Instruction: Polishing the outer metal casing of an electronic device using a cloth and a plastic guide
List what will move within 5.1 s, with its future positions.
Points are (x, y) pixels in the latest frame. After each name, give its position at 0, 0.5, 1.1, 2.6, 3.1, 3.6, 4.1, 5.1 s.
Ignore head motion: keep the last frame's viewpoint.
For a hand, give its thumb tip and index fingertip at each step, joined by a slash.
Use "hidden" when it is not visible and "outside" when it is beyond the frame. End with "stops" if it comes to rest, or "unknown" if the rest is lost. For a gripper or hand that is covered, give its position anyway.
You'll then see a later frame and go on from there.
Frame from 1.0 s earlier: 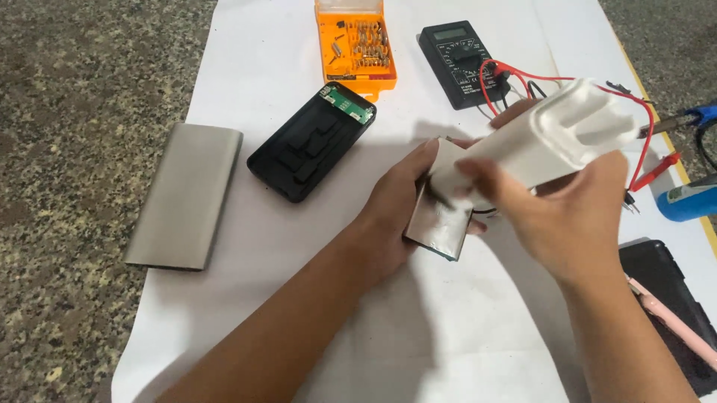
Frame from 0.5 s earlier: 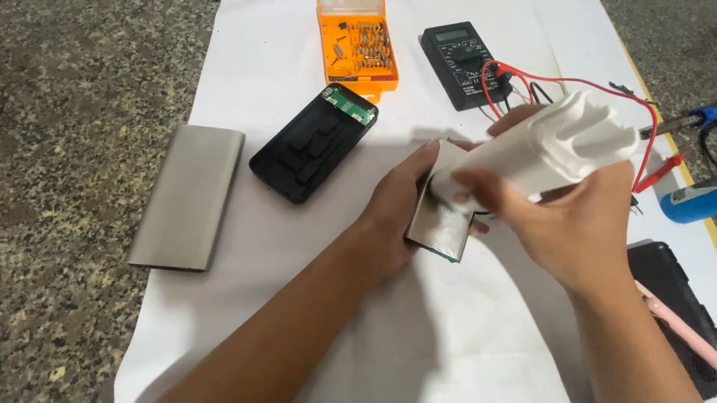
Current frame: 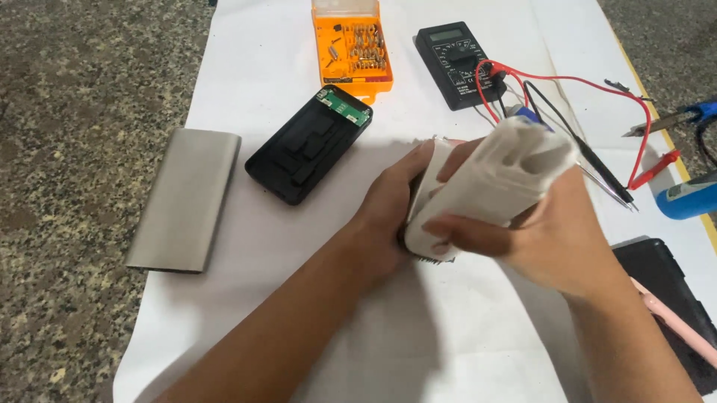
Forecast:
white plastic brush: (488, 188) (515, 161) (511, 170) (426, 136) (388, 147) (417, 225) (428, 77) (418, 211)
small silver rectangular battery pack: (428, 190) (427, 194) (427, 181) hidden hidden (406, 165) (399, 164) (398, 160)
left hand: (432, 143)/(465, 154) (421, 137)/(453, 146) (399, 126)/(440, 126) (381, 121)/(424, 98) (358, 141)/(409, 129) (367, 130)/(409, 112) (371, 117)/(418, 98) (350, 126)/(408, 115)
right hand: (432, 222)/(457, 173) (444, 194)/(473, 166) (474, 177)/(479, 158) (421, 140)/(440, 118) (383, 151)/(407, 140) (401, 236)/(431, 195) (412, 98)/(446, 59) (409, 231)/(435, 172)

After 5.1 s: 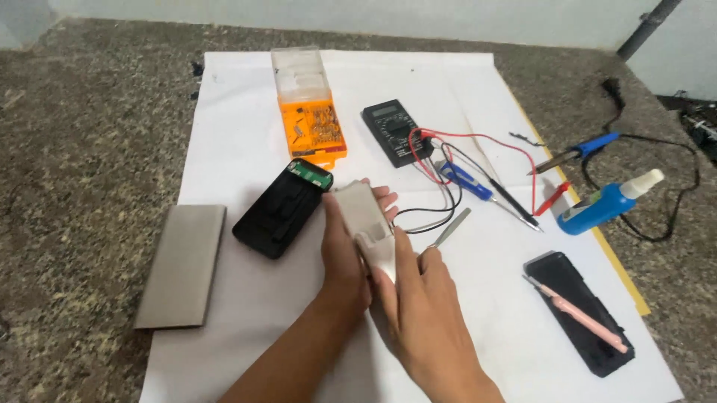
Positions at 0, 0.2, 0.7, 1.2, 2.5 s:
white plastic brush: (383, 257) (399, 249) (358, 181) (388, 251) (374, 246)
small silver rectangular battery pack: (364, 217) (362, 216) (356, 230) (368, 220) (369, 207)
left hand: (324, 195)/(368, 180) (321, 194)/(367, 176) (329, 194)/(365, 192) (330, 195)/(377, 184) (339, 199)/(385, 190)
right hand: (378, 275)/(393, 225) (391, 261)/(403, 213) (357, 204)/(374, 166) (383, 271)/(396, 223) (370, 267)/(390, 218)

